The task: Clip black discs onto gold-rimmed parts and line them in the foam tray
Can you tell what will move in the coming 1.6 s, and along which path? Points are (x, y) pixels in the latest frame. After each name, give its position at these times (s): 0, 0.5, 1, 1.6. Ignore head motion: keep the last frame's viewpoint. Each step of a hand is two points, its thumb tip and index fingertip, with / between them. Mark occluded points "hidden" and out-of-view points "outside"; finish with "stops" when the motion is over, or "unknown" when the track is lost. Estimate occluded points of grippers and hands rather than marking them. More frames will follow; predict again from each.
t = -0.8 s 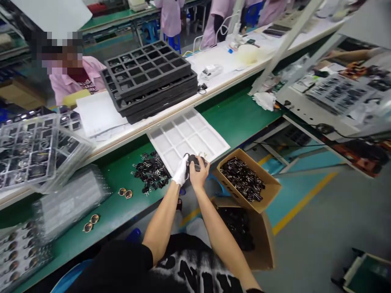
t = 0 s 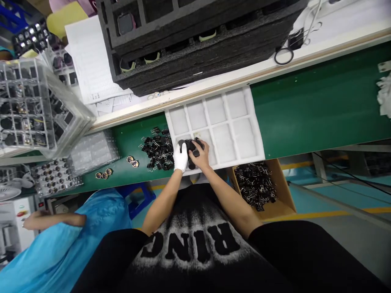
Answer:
left hand: (184, 142)/(184, 139) (187, 151)/(183, 142) (188, 155)/(183, 145) (172, 159)/(174, 154)
right hand: (191, 150)/(191, 141) (198, 137)/(200, 135) (196, 134)/(200, 134) (196, 132)/(201, 131)

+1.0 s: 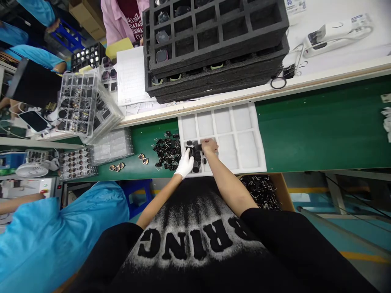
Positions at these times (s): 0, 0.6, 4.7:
left hand: (194, 157)/(190, 148) (179, 158)/(181, 155) unknown
right hand: (203, 141)/(207, 140) (204, 138)/(208, 138) (186, 172)/(186, 169)

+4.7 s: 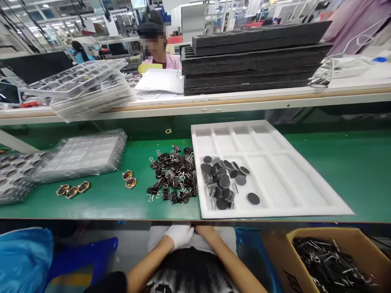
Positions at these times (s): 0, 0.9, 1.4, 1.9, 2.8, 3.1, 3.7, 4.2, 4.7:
gold-rimmed watch case: (131, 183) (131, 183) (131, 183) (131, 183) (132, 182) (132, 172) (200, 152) (203, 151) (210, 151)
right hand: (190, 219)/(190, 213) (221, 249)/(219, 230) (211, 178)/(202, 178) (188, 149)/(188, 150) (208, 157)/(204, 156) (210, 158)/(209, 159) (205, 151)/(207, 151) (204, 152)/(205, 149) (210, 150)/(211, 150)

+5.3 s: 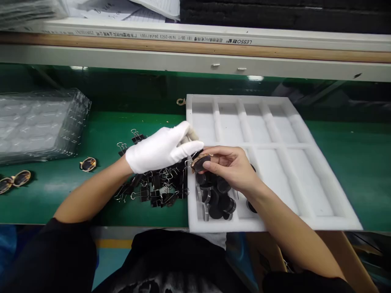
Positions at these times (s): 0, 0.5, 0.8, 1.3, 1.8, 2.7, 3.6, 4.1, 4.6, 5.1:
gold-rimmed watch case: (200, 161) (213, 153) (223, 140) (219, 148) (243, 131) (215, 154) (215, 157) (217, 158) (215, 154) (219, 137)
black disc: (202, 164) (213, 156) (223, 143) (220, 150) (245, 134) (216, 155) (215, 159) (218, 161) (215, 157) (219, 138)
black binder clip: (193, 146) (206, 141) (201, 136) (206, 153) (232, 137) (223, 159) (225, 160) (227, 161) (229, 147) (230, 135)
black binder clip: hidden hidden hidden hidden hidden (202, 149) (200, 150) (206, 159) (203, 153) (208, 137)
left hand: (200, 144)/(191, 144) (200, 152)/(178, 156) (193, 147)/(172, 151) (199, 163)/(175, 164) unknown
right hand: (202, 164)/(200, 155) (210, 157)/(211, 148) (221, 142)/(222, 137) (218, 150)/(219, 142) (241, 129)/(236, 129) (212, 156)/(202, 150) (208, 161)/(207, 158) (211, 166)/(207, 163) (213, 158)/(207, 155) (233, 141)/(233, 112)

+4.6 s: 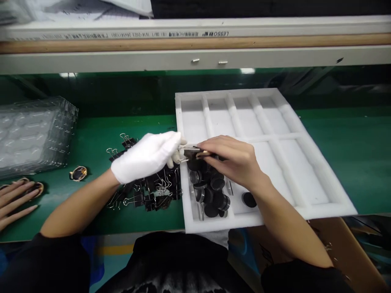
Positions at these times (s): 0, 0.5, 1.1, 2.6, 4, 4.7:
gold-rimmed watch case: (203, 153) (206, 134) (190, 97) stops
black disc: (203, 155) (206, 135) (190, 98) stops
black binder clip: (217, 145) (218, 132) (197, 97) stops
black binder clip: (191, 153) (194, 136) (183, 97) stops
gold-rimmed watch case: (79, 173) (79, 173) hidden (171, 157) (197, 144) (192, 155)
black disc: hidden hidden hidden (199, 144) (203, 145) (197, 157)
left hand: (185, 144)/(183, 155) (199, 134)/(197, 132) (188, 97)/(184, 95) (178, 165)/(181, 133) (175, 145)/(170, 146) (190, 151)/(174, 149)
right hand: (202, 157)/(196, 154) (219, 137)/(219, 108) (214, 141)/(210, 137) (207, 150)/(202, 145) (201, 141)/(202, 141) (195, 156)/(197, 149)

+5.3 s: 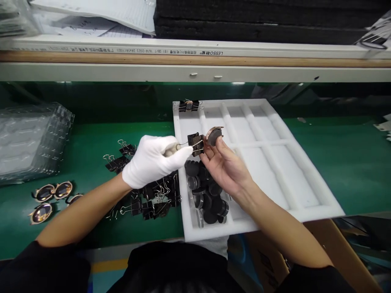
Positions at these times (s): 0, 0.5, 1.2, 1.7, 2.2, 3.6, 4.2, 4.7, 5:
gold-rimmed watch case: (213, 136) (211, 138) (228, 134) (222, 136) (216, 140) (205, 158) (205, 159) (206, 160) (208, 165)
black disc: (214, 138) (212, 140) (230, 136) (223, 138) (217, 141) (206, 159) (205, 161) (205, 162) (207, 167)
black binder clip: (195, 144) (199, 145) (224, 144) (218, 145) (214, 149) (213, 162) (213, 163) (214, 165) (215, 168)
left hand: (186, 146)/(165, 161) (191, 151)/(173, 165) (169, 156)/(163, 159) (163, 171)/(164, 167) (161, 169)/(150, 180) (179, 153)/(157, 165) (183, 151)/(173, 162) (185, 149)/(173, 163) (186, 155)/(175, 167)
right hand: (216, 134)/(210, 135) (212, 138)/(206, 141) (233, 124)/(229, 130) (223, 129)/(221, 134) (215, 132)/(214, 138) (199, 161)/(199, 152) (197, 168)/(195, 153) (200, 174)/(196, 159) (199, 175)/(195, 161)

